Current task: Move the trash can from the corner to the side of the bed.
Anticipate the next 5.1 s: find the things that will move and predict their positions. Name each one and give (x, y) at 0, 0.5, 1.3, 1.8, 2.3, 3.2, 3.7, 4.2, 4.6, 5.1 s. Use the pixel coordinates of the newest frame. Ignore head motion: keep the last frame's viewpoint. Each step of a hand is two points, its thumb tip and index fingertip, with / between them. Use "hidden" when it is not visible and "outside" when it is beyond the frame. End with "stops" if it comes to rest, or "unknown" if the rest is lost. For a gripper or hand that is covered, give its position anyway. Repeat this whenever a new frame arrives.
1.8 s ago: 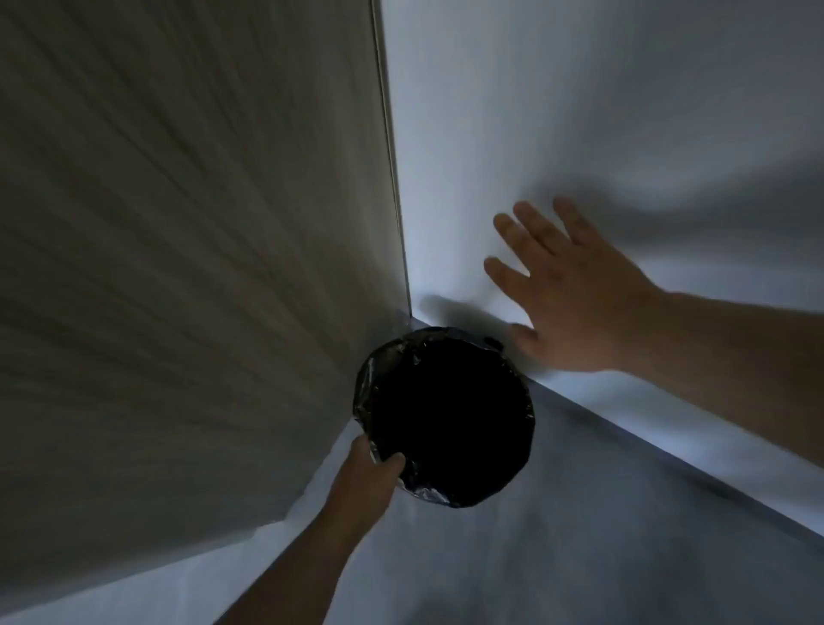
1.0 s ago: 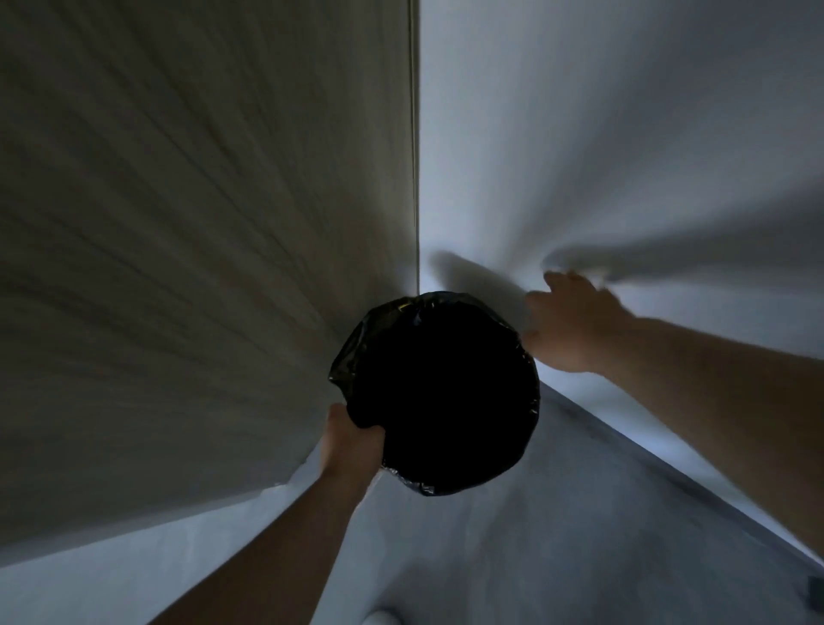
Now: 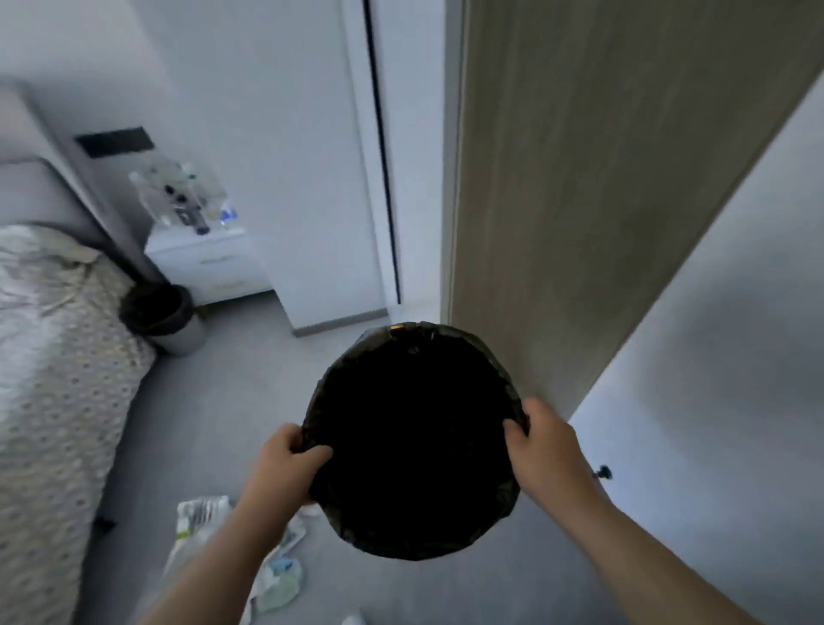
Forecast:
trash can with black liner: (415, 441) (126, 458) outside outside (11, 424) (209, 457) (304, 451) (354, 515) (348, 513) (352, 506)
left hand: (328, 450)/(315, 450) outside outside outside outside (147, 475)/(146, 471) (240, 465)/(238, 461) (297, 510)/(294, 507) (294, 506)/(289, 485) (186, 501)/(185, 493)
right hand: (511, 419)/(524, 434) (175, 406)/(181, 416) (22, 370)/(18, 367) outside (18, 393)/(22, 400) (229, 448)/(229, 458) (322, 461)/(317, 474) (377, 526)/(373, 534) (355, 509)/(374, 501) (227, 507)/(234, 487)

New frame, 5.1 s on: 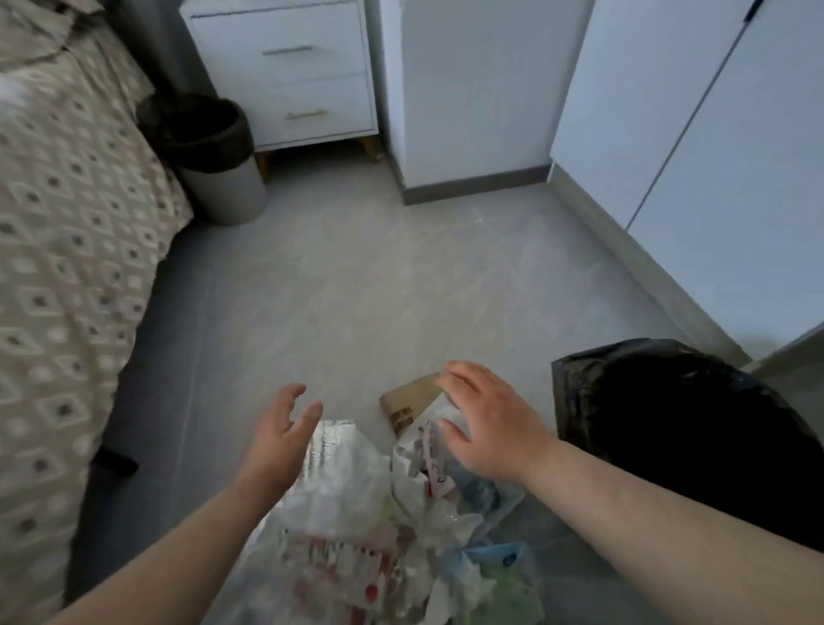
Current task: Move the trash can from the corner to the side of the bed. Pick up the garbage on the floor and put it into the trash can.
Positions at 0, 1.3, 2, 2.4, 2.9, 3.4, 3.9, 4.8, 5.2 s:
clear bag with red fruit print: (337, 554) (309, 517) (299, 444) (408, 319) (751, 407) (684, 469) (674, 467) hidden hidden
clear plastic wrapper: hidden (428, 490) (411, 406) (547, 254) outside outside (755, 393) hidden hidden
left hand: (319, 404)/(308, 390) (261, 460)/(260, 450) (214, 391)/(205, 381) (280, 256)/(263, 241) (617, 309)/(624, 301) (687, 483)/(689, 482) (661, 484)/(619, 391) (626, 492)/(581, 377) (358, 471)/(328, 433)
right hand: (437, 418)/(436, 374) (406, 459)/(408, 438) (424, 411)/(418, 411) (587, 274)/(586, 278) outside outside (793, 402)/(744, 344) (642, 447)/(620, 413) (437, 419)/(431, 380)

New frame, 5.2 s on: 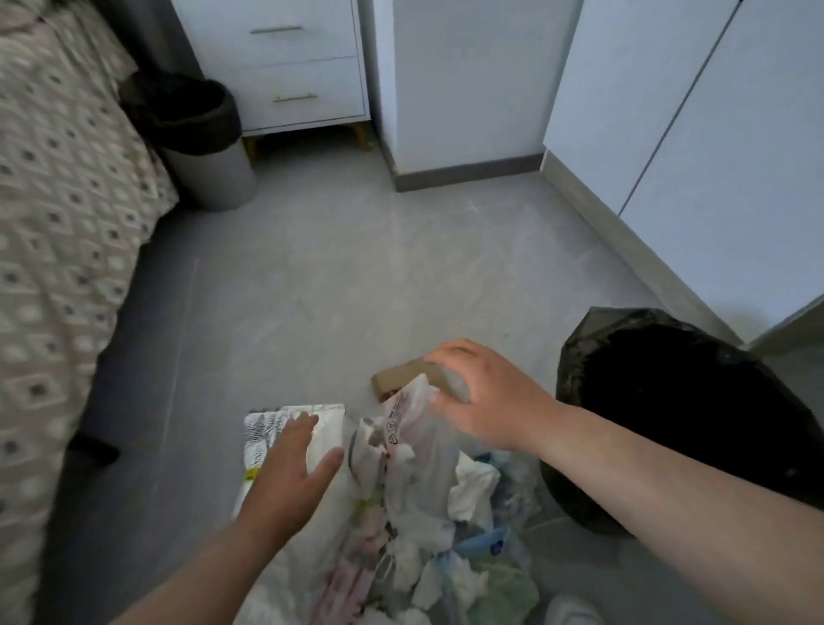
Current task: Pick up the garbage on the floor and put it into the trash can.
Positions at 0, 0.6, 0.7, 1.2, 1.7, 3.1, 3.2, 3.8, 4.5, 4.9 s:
white plastic bag with green print: (369, 454) (372, 438) (369, 438) (363, 440) (353, 407) (742, 381) (738, 385) (632, 434) (639, 433) (639, 433)
crumpled tissue with clear plastic: (472, 490) (469, 494) (468, 502) (468, 548) (467, 495) outside outside hidden hidden hidden
left hand: (346, 448)/(315, 411) (410, 457)/(372, 428) (406, 445)/(380, 433) (360, 440)/(362, 436) (325, 417)/(329, 408) (705, 394)/(649, 393) (706, 411)/(630, 387) (653, 483)/(601, 363) (472, 456)/(427, 386) (358, 478)/(318, 444)
right hand: (427, 391)/(422, 354) (460, 494)/(483, 469) (474, 499)/(486, 477) (456, 540)/(477, 510) (476, 482)/(470, 485) outside outside (618, 420)/(628, 387) (585, 370)/(569, 324) (430, 412)/(424, 395)

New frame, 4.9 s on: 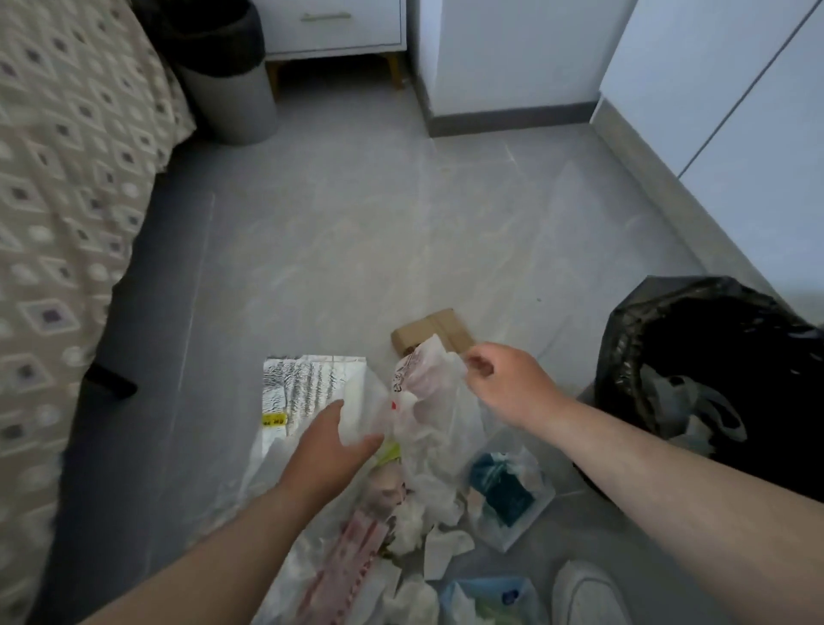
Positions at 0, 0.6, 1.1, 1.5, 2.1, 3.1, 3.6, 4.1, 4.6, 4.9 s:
translucent white flat bag: (364, 406) (351, 427) (334, 427) (330, 368) (684, 315) (726, 459) hidden hidden hidden hidden
teal and white packet: (505, 490) (497, 500) (483, 487) (481, 407) outside (705, 414) (642, 426) (734, 450) hidden hidden
silver foil pouch: (306, 399) (306, 399) (306, 399) (306, 399) (306, 399) (306, 399) (306, 399) (306, 399) (306, 399) (315, 416)
left hand: (384, 433)/(342, 395) (359, 446)/(326, 427) (321, 423)/(315, 423) (309, 362)/(302, 358) (650, 302)/(658, 310) (723, 474)/(667, 333) (728, 476)/(670, 334) (636, 395)/(547, 287) (286, 445)/(260, 452) (286, 424)/(262, 428)
right hand: (466, 372)/(459, 353) (508, 487)/(513, 474) (497, 485)/(494, 480) (491, 415)/(491, 400) outside (707, 405)/(728, 367) (628, 441)/(653, 400) (665, 316)/(653, 284) (458, 409)/(471, 395) (438, 417)/(449, 411)

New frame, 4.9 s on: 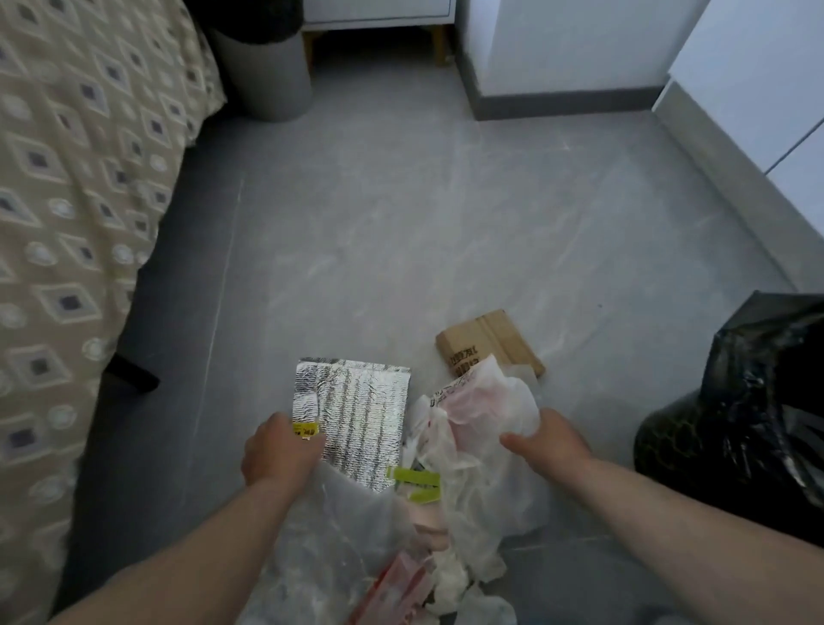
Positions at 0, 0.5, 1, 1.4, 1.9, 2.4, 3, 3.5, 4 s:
silver foil pouch: (350, 423) (379, 426) (366, 353) (466, 296) outside outside outside (793, 432) (728, 413)
white plastic bag with pink patch: (479, 445) (502, 449) (532, 360) (706, 328) outside outside outside (799, 463) (714, 442)
left hand: (323, 433)/(297, 436) (335, 423)/(319, 426) (325, 337)/(321, 336) (387, 287)/(394, 286) (823, 345)/(823, 333) outside outside/(787, 362) outside/(790, 366) (780, 491)/(726, 353)
right hand: (499, 438)/(510, 430) (514, 427)/(510, 418) (548, 341)/(548, 335) (761, 288)/(745, 275) outside outside outside/(822, 404) (789, 513)/(776, 490) (689, 496)/(680, 482)

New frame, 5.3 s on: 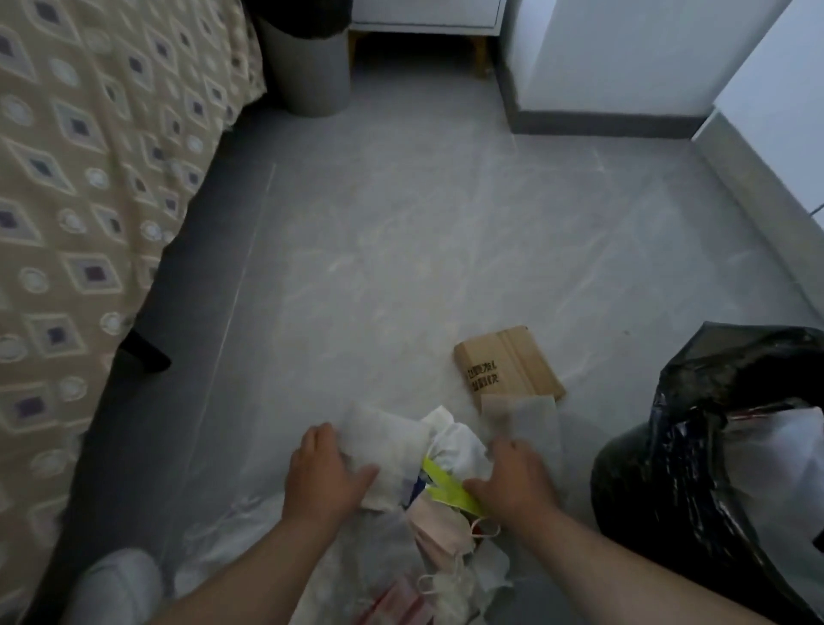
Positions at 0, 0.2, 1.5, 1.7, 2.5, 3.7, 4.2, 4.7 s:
small folded white sheet: (384, 451) (390, 458) (645, 399) outside hidden hidden hidden hidden
white labeled mailer with clear pouch: (460, 448) (459, 449) outside outside outside (741, 494) (785, 497) (785, 497)
left hand: (376, 465)/(330, 426) (389, 449)/(362, 390) (621, 418)/(623, 405) (811, 451)/(822, 430) outside/(793, 420) outside/(806, 422) (629, 497)/(536, 362) (364, 523)/(344, 505)
right hand: (460, 478)/(484, 458) (466, 482)/(476, 475) outside outside outside (713, 547)/(690, 463) (697, 435)/(684, 379) (502, 484)/(507, 452)

